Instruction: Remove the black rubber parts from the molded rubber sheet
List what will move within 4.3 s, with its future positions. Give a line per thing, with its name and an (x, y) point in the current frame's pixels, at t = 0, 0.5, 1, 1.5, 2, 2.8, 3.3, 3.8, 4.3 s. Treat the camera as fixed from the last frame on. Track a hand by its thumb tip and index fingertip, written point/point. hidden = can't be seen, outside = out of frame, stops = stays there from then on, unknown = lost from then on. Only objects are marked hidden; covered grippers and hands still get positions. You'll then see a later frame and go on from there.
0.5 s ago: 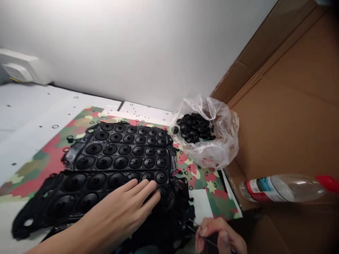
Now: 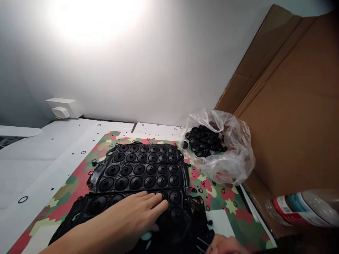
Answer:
black molded rubber sheet: (135, 189) (130, 182) (127, 170) (126, 168) (126, 165) (124, 170) (121, 167) (124, 167) (124, 166)
metal tweezers: hidden (195, 242) (199, 226) (186, 142) (179, 146) (179, 152) (174, 151) (179, 153) (177, 154)
left hand: (155, 223)/(166, 213) (153, 199)/(153, 200) (153, 179)/(162, 171) (149, 173)/(161, 160) (160, 171)/(168, 158) (166, 181)/(166, 178) (163, 165)/(159, 171) (161, 164)/(163, 168) (163, 163)/(167, 166)

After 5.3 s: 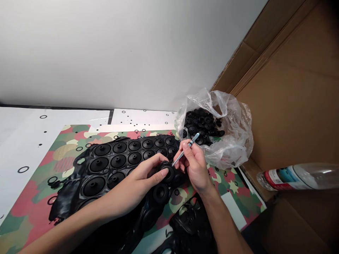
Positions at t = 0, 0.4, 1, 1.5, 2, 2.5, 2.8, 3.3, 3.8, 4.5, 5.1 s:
black molded rubber sheet: (114, 183) (114, 183) (113, 183) (113, 180) (114, 177) (111, 175) (112, 177) (111, 183) (112, 181) (114, 206) (116, 201)
metal tweezers: (185, 150) (185, 150) (187, 149) (178, 162) (189, 161) (196, 150) (190, 152) (189, 154) stops
round black rubber part: (166, 172) (166, 173) (167, 172) (163, 169) (165, 170) (159, 166) (160, 169) (159, 170) (158, 171) (156, 169) (147, 166)
left hand: (172, 168)/(175, 167) (172, 169)/(175, 167) (173, 170)/(174, 168) (171, 170)/(168, 169) (172, 171)/(164, 173) (167, 162)/(164, 158) (167, 165)/(164, 156) (167, 164)/(159, 159) (164, 163)/(154, 158) (164, 167)/(165, 173) (149, 160)/(149, 165)
right hand: (184, 141)/(181, 151) (184, 141)/(181, 152) (184, 141)/(181, 152) (171, 160)/(168, 166) (180, 157)/(174, 160) (198, 143)/(190, 151) (188, 148)/(181, 156) (185, 152)/(179, 160) (184, 151)/(178, 163) (190, 145)/(185, 156) (189, 147)/(183, 160)

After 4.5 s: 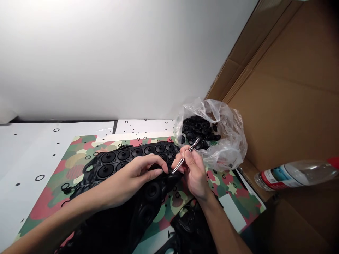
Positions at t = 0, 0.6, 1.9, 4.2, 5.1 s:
black molded rubber sheet: (122, 205) (124, 202) (120, 202) (133, 200) (132, 196)
metal tweezers: (185, 156) (186, 157) (176, 167) (190, 160) (198, 160)
round black rubber part: (157, 171) (150, 170) (149, 173) hidden (45, 171)
left hand: (164, 169)/(166, 175) (151, 164)/(151, 169) (157, 164)/(157, 170) (116, 158)/(102, 165) (183, 218)/(183, 220)
right hand: (187, 148)/(183, 159) (185, 151)/(182, 162) (169, 165)/(167, 170) (194, 145)/(186, 161) (206, 143)/(199, 154)

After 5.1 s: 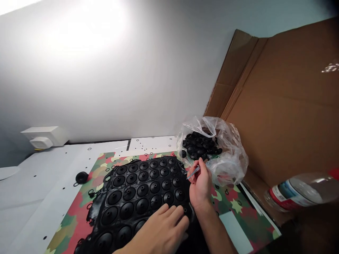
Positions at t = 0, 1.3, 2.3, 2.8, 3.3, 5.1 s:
black molded rubber sheet: (138, 205) (141, 128) (134, 145) (132, 149) (148, 180) (137, 199)
metal tweezers: (194, 172) hidden hidden hidden hidden (203, 201)
left hand: (182, 232)/(181, 232) (134, 41)/(135, 52) (40, 65)/(40, 72) (18, 80)/(30, 90) (121, 147)/(116, 144) unknown
right hand: (200, 156)/(196, 167) (181, 155)/(180, 164) (179, 129)/(182, 129) (177, 136)/(182, 133) (170, 151)/(173, 150) (183, 200)/(178, 190)

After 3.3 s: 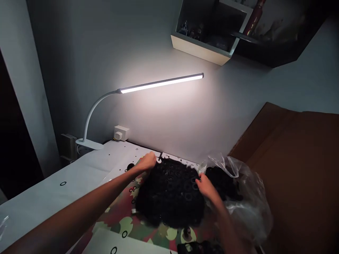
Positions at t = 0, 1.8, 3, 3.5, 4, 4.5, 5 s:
black molded rubber sheet: (171, 192) (174, 195) (176, 185) (170, 183) (169, 184) (172, 184) (175, 182)
metal tweezers: hidden (222, 222) (210, 199) (231, 201) (221, 221) stops
right hand: (194, 175)/(196, 175) (208, 210)/(201, 206) (224, 181)/(212, 189) (229, 191)/(226, 198) (226, 212)/(224, 220) stops

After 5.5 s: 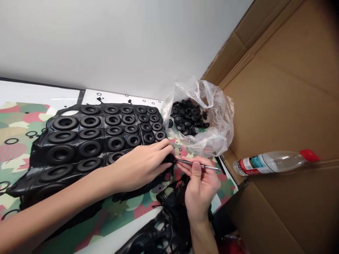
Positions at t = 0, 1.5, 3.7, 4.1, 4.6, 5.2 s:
black molded rubber sheet: (95, 155) (97, 153) (110, 159) (103, 153) (102, 155) (98, 158)
metal tweezers: (196, 164) (194, 169) (185, 158) (188, 156) (188, 158) (180, 163)
round black rubber part: (168, 159) (162, 151) hidden (10, 154) stops
left hand: (170, 162)/(172, 160) (166, 155)/(167, 146) (84, 157)/(69, 168) (160, 163)/(163, 155) (161, 162)/(162, 157) (158, 162)/(159, 165)
right hand: (196, 160)/(189, 161) (190, 166)/(182, 164) (190, 153)/(180, 156) (191, 151)/(181, 153) (192, 151)/(181, 155) (179, 160)/(169, 164)

